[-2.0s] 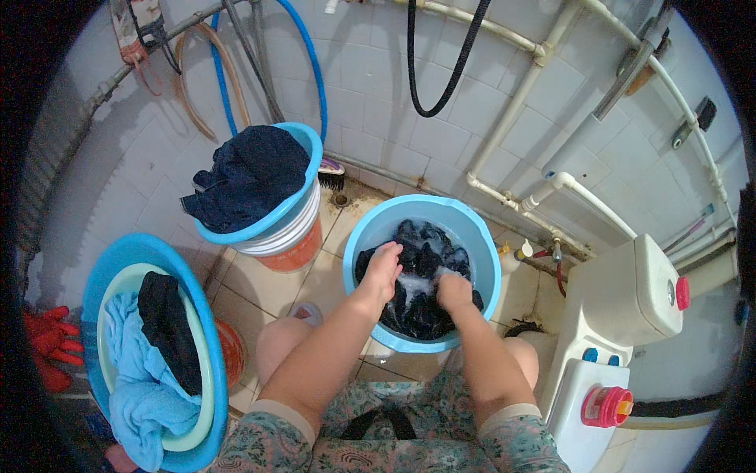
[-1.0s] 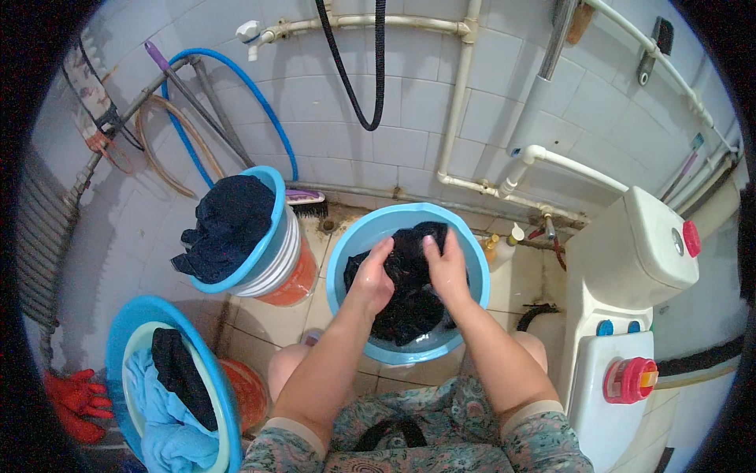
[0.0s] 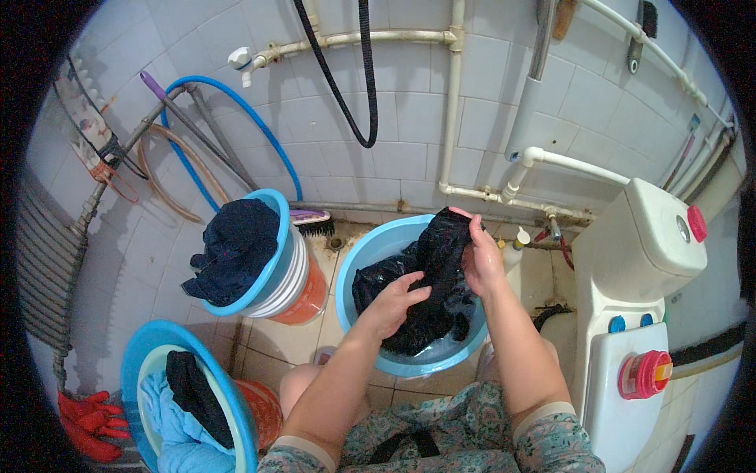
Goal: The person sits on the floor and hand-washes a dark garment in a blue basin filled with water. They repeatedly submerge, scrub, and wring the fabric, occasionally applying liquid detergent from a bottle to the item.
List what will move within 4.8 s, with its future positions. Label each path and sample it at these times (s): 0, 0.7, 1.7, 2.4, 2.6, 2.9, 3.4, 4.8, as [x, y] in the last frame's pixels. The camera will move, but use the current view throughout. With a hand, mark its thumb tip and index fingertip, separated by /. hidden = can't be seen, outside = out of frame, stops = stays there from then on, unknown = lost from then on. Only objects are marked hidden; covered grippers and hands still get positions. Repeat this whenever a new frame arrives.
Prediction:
wet black garment: [432, 281] [423, 301] [405, 310] [400, 312] [399, 308] [405, 312] [412, 312] [414, 308]
left hand: [429, 289]/[425, 276] [411, 264]/[433, 265] [398, 255]/[404, 255] [388, 257]/[390, 256] [385, 260]/[382, 258] [406, 274]/[400, 272] [413, 291]/[403, 286] [407, 263]/[409, 254]
right hand: [479, 213]/[451, 209] [456, 237]/[430, 258] [412, 303]/[424, 287] [408, 297]/[406, 284] [413, 286]/[414, 274] [415, 283]/[420, 267] [429, 284]/[435, 273] [419, 280]/[429, 279]

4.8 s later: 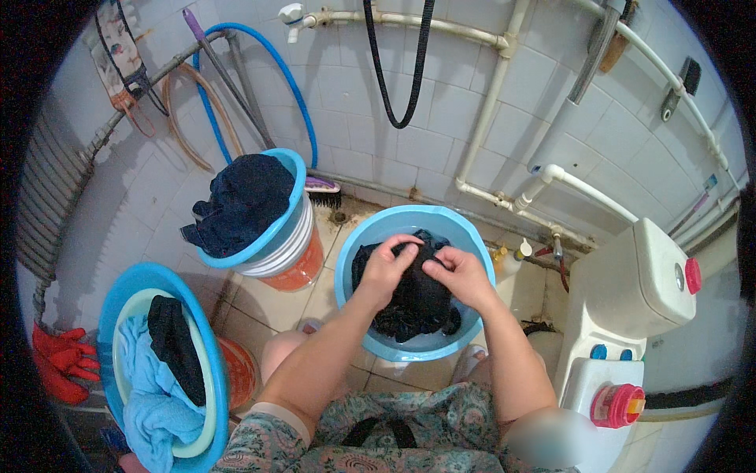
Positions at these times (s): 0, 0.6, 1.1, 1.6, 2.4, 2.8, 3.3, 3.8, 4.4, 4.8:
wet black garment: [413, 293] [405, 274] [374, 271] [398, 267] [398, 266] [411, 282] [413, 298] [383, 271] [397, 265] [415, 283]
left hand: [416, 248]/[418, 239] [361, 213]/[367, 211] [394, 248]/[412, 245] [416, 266]/[427, 268] [405, 254]/[418, 252] [385, 239]/[388, 242] [404, 254]/[411, 255] [397, 243]/[428, 251] [415, 261]/[428, 261] [396, 252]/[398, 252]
right hand: [424, 267]/[433, 269] [456, 253]/[458, 255] [386, 282]/[385, 256] [423, 254]/[420, 242] [420, 252]/[418, 237] [435, 262]/[448, 240] [431, 292]/[436, 285] [400, 296]/[398, 268] [432, 243]/[427, 246] [433, 299]/[435, 283]

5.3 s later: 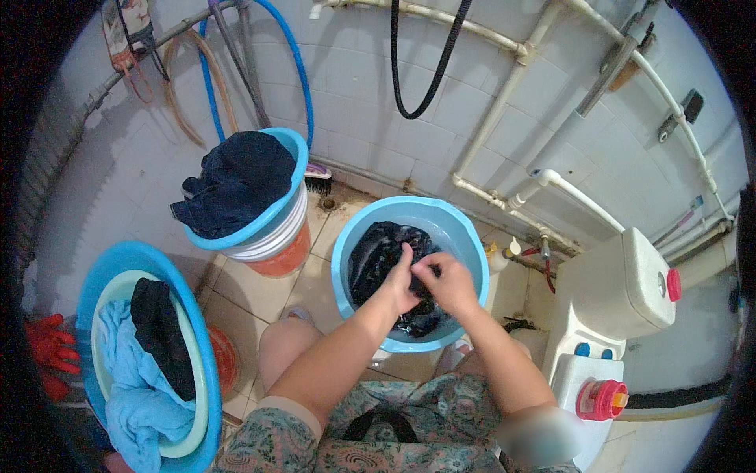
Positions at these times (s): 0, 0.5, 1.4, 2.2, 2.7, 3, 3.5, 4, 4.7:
wet black garment: [390, 263] [391, 261] [406, 244] [397, 265] [402, 264] [402, 255] [419, 261] [400, 262] [406, 283]
left hand: [406, 241]/[433, 255] [404, 248]/[419, 257] [379, 194]/[406, 198] [379, 292]/[375, 283] [382, 235]/[409, 247] [385, 240]/[407, 239] [402, 245]/[382, 217] [370, 286]/[372, 276] [397, 243]/[396, 240]
right hand: [417, 267]/[424, 265] [425, 252]/[424, 270] [391, 284]/[399, 265] [424, 299]/[423, 282] [415, 306]/[389, 276] [388, 303]/[388, 265] [450, 272]/[456, 263] [416, 300]/[427, 280] [406, 263]/[407, 268]

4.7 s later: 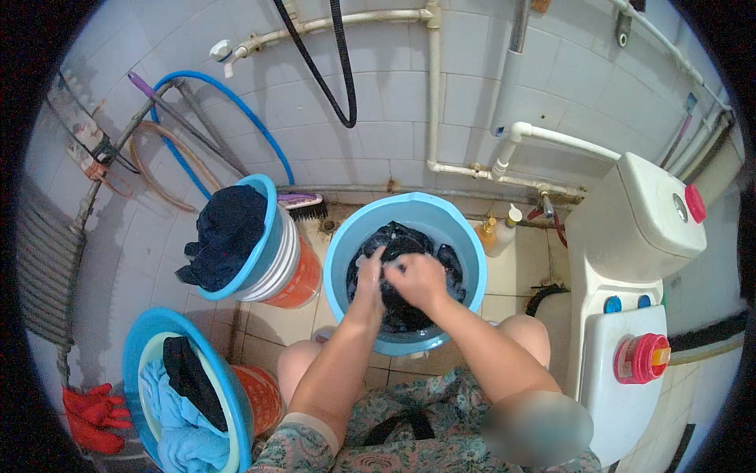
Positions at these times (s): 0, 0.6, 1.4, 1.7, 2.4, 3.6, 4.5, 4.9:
wet black garment: [399, 284] [404, 269] [399, 284] [410, 270] [396, 275] [400, 265] [397, 265] [405, 271]
left hand: [381, 248]/[383, 244] [385, 301]/[389, 277] [378, 239]/[388, 236] [389, 246]/[380, 236] [369, 238]/[403, 241] [384, 284]/[382, 269] [343, 233]/[345, 215] [374, 226]/[395, 230]
right hand: [389, 265]/[395, 270] [432, 291]/[431, 271] [384, 245]/[396, 240] [438, 229]/[457, 225] [406, 287]/[389, 272] [421, 305]/[419, 288] [428, 247]/[429, 221] [424, 255]/[416, 227]

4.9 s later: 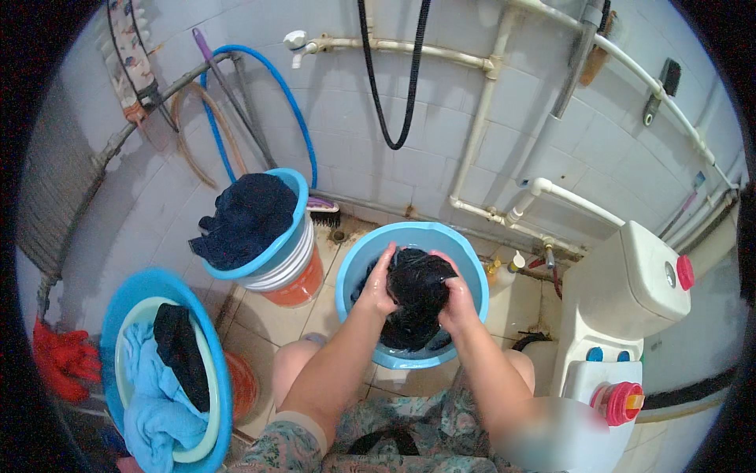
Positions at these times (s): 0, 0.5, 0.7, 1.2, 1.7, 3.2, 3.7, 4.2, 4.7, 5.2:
wet black garment: [416, 291] [405, 284] [416, 278] [418, 290] [401, 285] [403, 300] [416, 299] [461, 248] [419, 278] [421, 315]
left hand: [395, 244]/[413, 252] [393, 244]/[403, 247] [400, 257]/[411, 256] [402, 284]/[394, 251] [397, 255]/[405, 237] [383, 282]/[377, 264] [378, 292]/[377, 274] [373, 289]/[373, 278] [376, 287]/[374, 273] [368, 292]/[369, 283]
right hand: [438, 279]/[434, 252] [392, 289]/[418, 252] [417, 264]/[431, 260] [432, 252]/[434, 258] [418, 329]/[425, 273] [421, 311]/[417, 291] [435, 295]/[431, 284] [528, 187]/[514, 149] [452, 254]/[438, 225] [426, 308]/[425, 288]

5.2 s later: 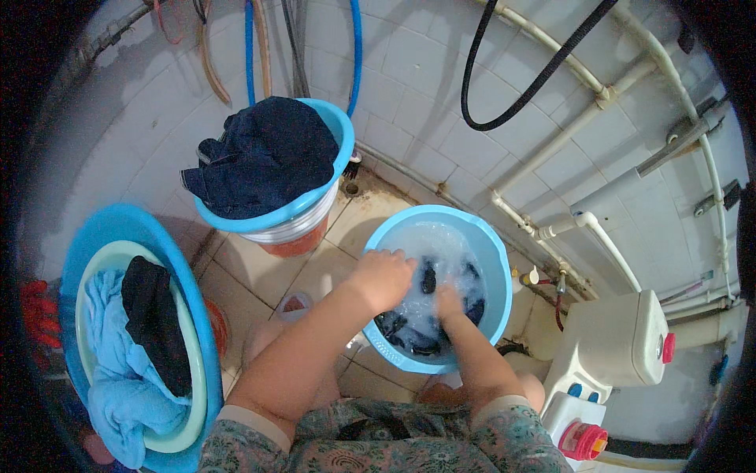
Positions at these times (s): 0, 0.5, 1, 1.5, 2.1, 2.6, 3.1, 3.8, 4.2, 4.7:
wet black garment: [425, 302] [451, 287] [545, 251] [473, 253] [482, 279] [500, 279] [454, 248] [459, 282] [471, 285] [450, 282]
left hand: [399, 281]/[402, 270] [413, 291]/[414, 268] [471, 305]/[454, 229] [441, 206]/[441, 193] [495, 282]/[499, 234] [466, 319]/[470, 254] [407, 220]/[414, 215] [439, 239]/[464, 248] [444, 270]/[458, 265] [443, 282]/[454, 267]
right hand: [432, 295]/[436, 273] [475, 275]/[474, 264] [611, 268]/[609, 229] [535, 289]/[532, 276] [451, 294]/[471, 260] [519, 278]/[517, 253] [482, 274]/[492, 262] [461, 284]/[465, 262] [450, 279]/[458, 254] [447, 287]/[482, 242]

